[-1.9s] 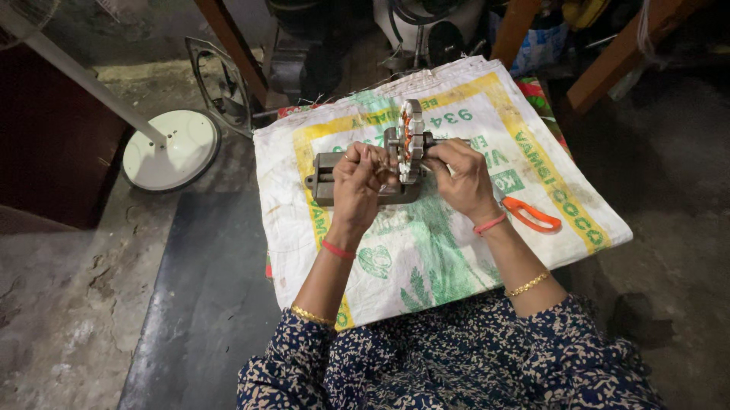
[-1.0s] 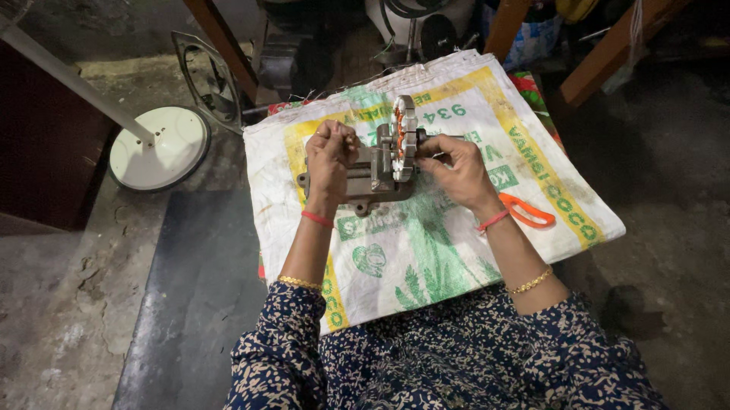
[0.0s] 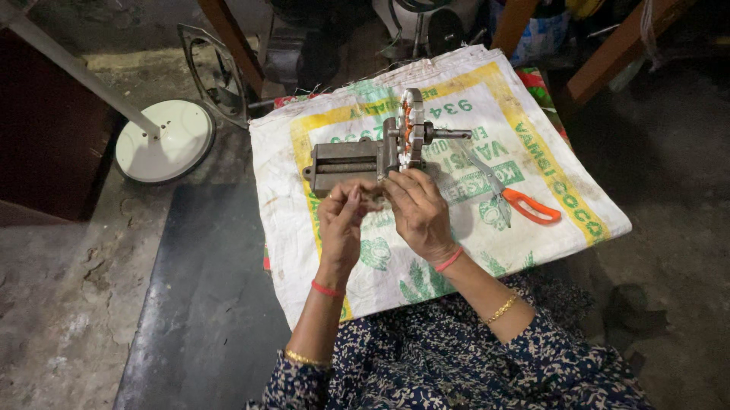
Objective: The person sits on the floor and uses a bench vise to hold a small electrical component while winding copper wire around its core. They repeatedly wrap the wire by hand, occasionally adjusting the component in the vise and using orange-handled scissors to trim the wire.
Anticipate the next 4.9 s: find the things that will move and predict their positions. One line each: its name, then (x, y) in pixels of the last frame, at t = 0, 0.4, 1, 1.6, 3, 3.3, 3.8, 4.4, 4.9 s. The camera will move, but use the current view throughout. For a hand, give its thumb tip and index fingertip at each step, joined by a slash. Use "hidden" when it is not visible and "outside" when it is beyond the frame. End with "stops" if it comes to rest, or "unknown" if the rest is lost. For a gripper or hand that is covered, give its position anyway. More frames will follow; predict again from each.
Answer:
thin copper wire: (374, 194) (392, 190) (406, 175) (403, 172) (378, 151) (376, 148) (359, 157) (366, 190) (391, 188)
left hand: (354, 192)/(365, 188) (394, 185)/(405, 178) (389, 196)/(398, 183) (381, 187)/(391, 176) (351, 133)/(357, 144) (347, 127)/(353, 138) (333, 144)/(335, 150) (340, 183)/(347, 188) (390, 179)/(402, 178)
right hand: (394, 195)/(388, 179) (400, 202)/(394, 193) (432, 187)/(421, 179) (421, 184)/(420, 177) (429, 154)/(429, 147) (429, 153)/(431, 147) (438, 157)/(439, 157) (388, 194)/(382, 184) (391, 203)/(393, 199)

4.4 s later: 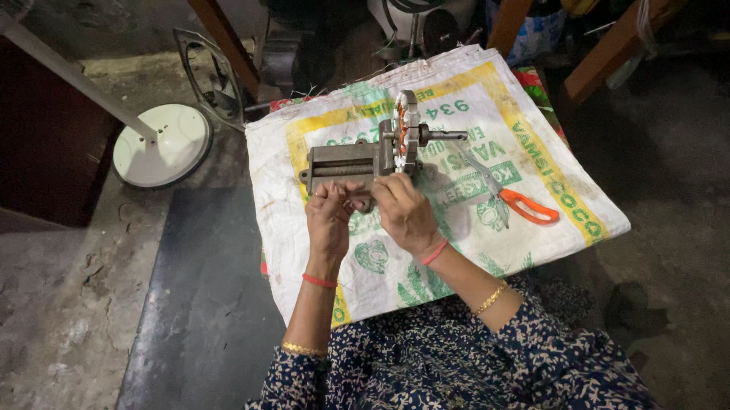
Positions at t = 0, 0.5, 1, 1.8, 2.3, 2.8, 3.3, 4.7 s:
thin copper wire: (360, 191) (385, 190) (399, 178) (404, 176) (390, 168) (379, 153) (370, 148) (371, 188)
small white strip: hidden hidden hidden hidden (418, 165) (420, 162) (420, 162) (379, 183)
left hand: (334, 185)/(342, 190) (384, 180)/(396, 179) (382, 194)/(389, 183) (387, 189)/(393, 181) (369, 163)/(375, 176) (353, 135)/(360, 148) (339, 132)/(345, 146) (355, 183)/(367, 173)
right hand: (382, 195)/(376, 186) (385, 205)/(388, 200) (421, 188)/(417, 184) (431, 177)/(424, 172) (428, 162)/(427, 156) (426, 157)/(427, 150) (427, 152)/(425, 147) (390, 198)/(382, 187)

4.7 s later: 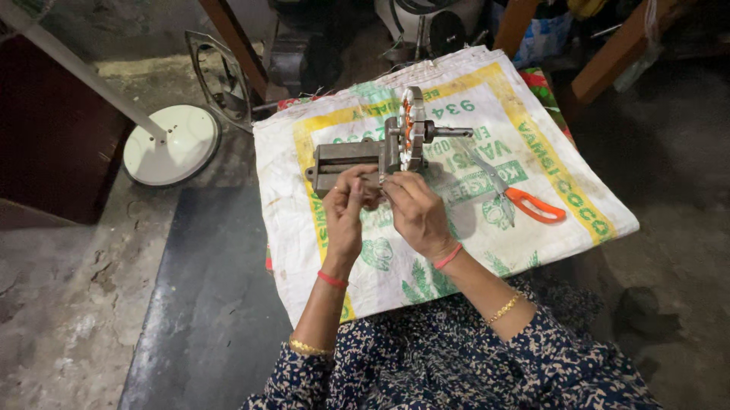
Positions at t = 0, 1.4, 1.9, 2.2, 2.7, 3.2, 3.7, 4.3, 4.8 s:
thin copper wire: (374, 186) (393, 159) (386, 144) (378, 142) (369, 165) (374, 188) (400, 186) (409, 177) (407, 176)
small white strip: (382, 180) (426, 159) (428, 156) (427, 157) (405, 168) (382, 180) hidden hidden hidden
left hand: (359, 180)/(371, 171) (380, 157)/(392, 153) (355, 127)/(360, 140) (349, 127)/(352, 139) (342, 153)/(347, 164) (356, 186)/(366, 186) (390, 192)/(398, 183) (389, 190)/(398, 176) (382, 188)/(396, 167)
right hand: (393, 196)/(385, 184) (433, 158)/(433, 153) (429, 148)/(431, 143) (431, 145)/(432, 140) (419, 168)/(423, 165) (397, 195)/(390, 185) (402, 202)/(402, 196) (421, 180)/(423, 174) (420, 181)/(424, 175)

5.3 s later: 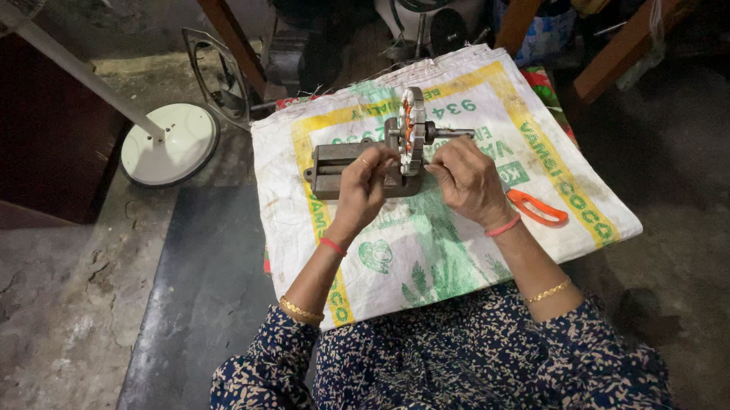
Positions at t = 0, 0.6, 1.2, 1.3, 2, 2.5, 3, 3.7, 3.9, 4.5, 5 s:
thin copper wire: (398, 163) (386, 142) (362, 152) (360, 163) (385, 189) (406, 186) (412, 174) (409, 171) (395, 165) (386, 145) (362, 148)
small white strip: (430, 167) (428, 156) hidden hidden hidden hidden hidden hidden (455, 164) (432, 159) (452, 149)
left hand: (387, 165)/(390, 164) (381, 139)/(362, 156) (369, 148)/(350, 165) (368, 159)/(352, 176) (383, 183)/(377, 189) (402, 190)/(403, 182) (403, 181)/(401, 177) (397, 178)/(396, 173) (397, 168)/(381, 179) (381, 146)/(368, 160) (361, 146)/(352, 158)
right hand: (426, 165)/(439, 162) (439, 146)/(437, 136) (439, 150)/(443, 136) (434, 152)/(436, 142) (402, 193)/(395, 188) (416, 196)/(409, 189) (430, 181)/(423, 175) (435, 170)/(434, 164) (441, 159)/(441, 156) (440, 149)/(438, 141) (445, 151)/(448, 141)

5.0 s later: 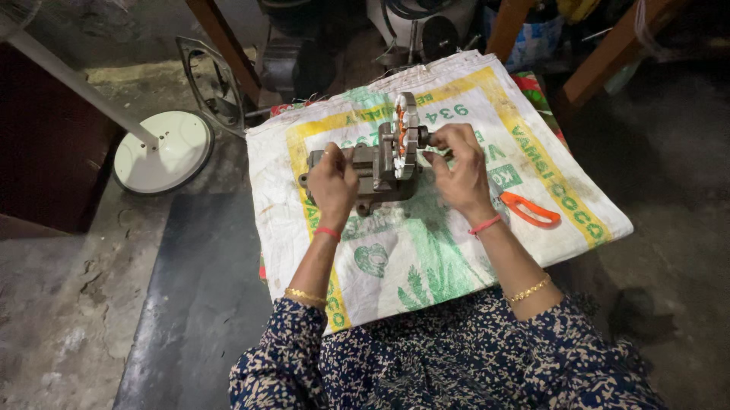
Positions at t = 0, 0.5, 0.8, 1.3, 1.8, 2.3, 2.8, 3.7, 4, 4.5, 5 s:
thin copper wire: (351, 154) (367, 195) (375, 189) (395, 196) (402, 179) (405, 176) (407, 169) (383, 151) (372, 146) (356, 153) (367, 172)
small white strip: (439, 153) (375, 181) hidden hidden hidden hidden hidden (422, 159) (422, 159) hidden hidden
left hand: (349, 152)/(341, 163) (369, 202)/(364, 217) (375, 192)/(375, 185) (390, 203)/(396, 191) (394, 190)/(391, 185) (390, 188)/(396, 178) (392, 183)/(398, 169) (380, 153)/(367, 166) (367, 148)/(357, 160) (356, 154)/(348, 168) (370, 169)/(372, 181)
right hand: (432, 155)/(434, 145) (385, 201)/(378, 182) (387, 203)/(382, 194) (399, 213)/(398, 205) (423, 196)/(410, 185) (429, 183)/(420, 175) (428, 178)/(422, 170) (431, 149)/(428, 144) (425, 148)/(428, 142) (444, 153)/(448, 138) (419, 198)/(422, 178)

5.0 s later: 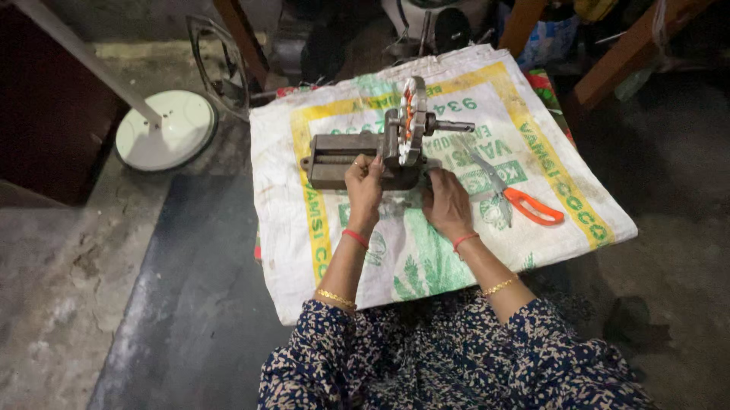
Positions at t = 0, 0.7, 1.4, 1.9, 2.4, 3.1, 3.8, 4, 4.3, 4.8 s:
thin copper wire: (375, 162) (379, 174) (388, 189) (398, 176) (398, 183) (410, 161) (394, 141) (393, 136) (391, 133) (360, 139)
small white strip: hidden hidden hidden hidden hidden hidden (423, 156) (427, 157) (427, 155) (447, 139)
left hand: (378, 158)/(379, 171) (383, 172)/(383, 185) (391, 199)/(386, 215) (399, 177)/(404, 164) (398, 185)/(406, 171) (388, 173)/(395, 166) (391, 138)/(382, 153) (388, 129)/(379, 145) (385, 126)/(380, 142) (361, 139)/(355, 148)
right hand: (426, 191)/(431, 171) (427, 192)/(431, 179) (395, 191)/(395, 168) (400, 183)/(399, 174) (397, 196)/(397, 187) (423, 168)/(425, 161) (423, 152)/(435, 147) (423, 147)/(433, 145) (426, 143)/(435, 141) (437, 138)/(442, 134)

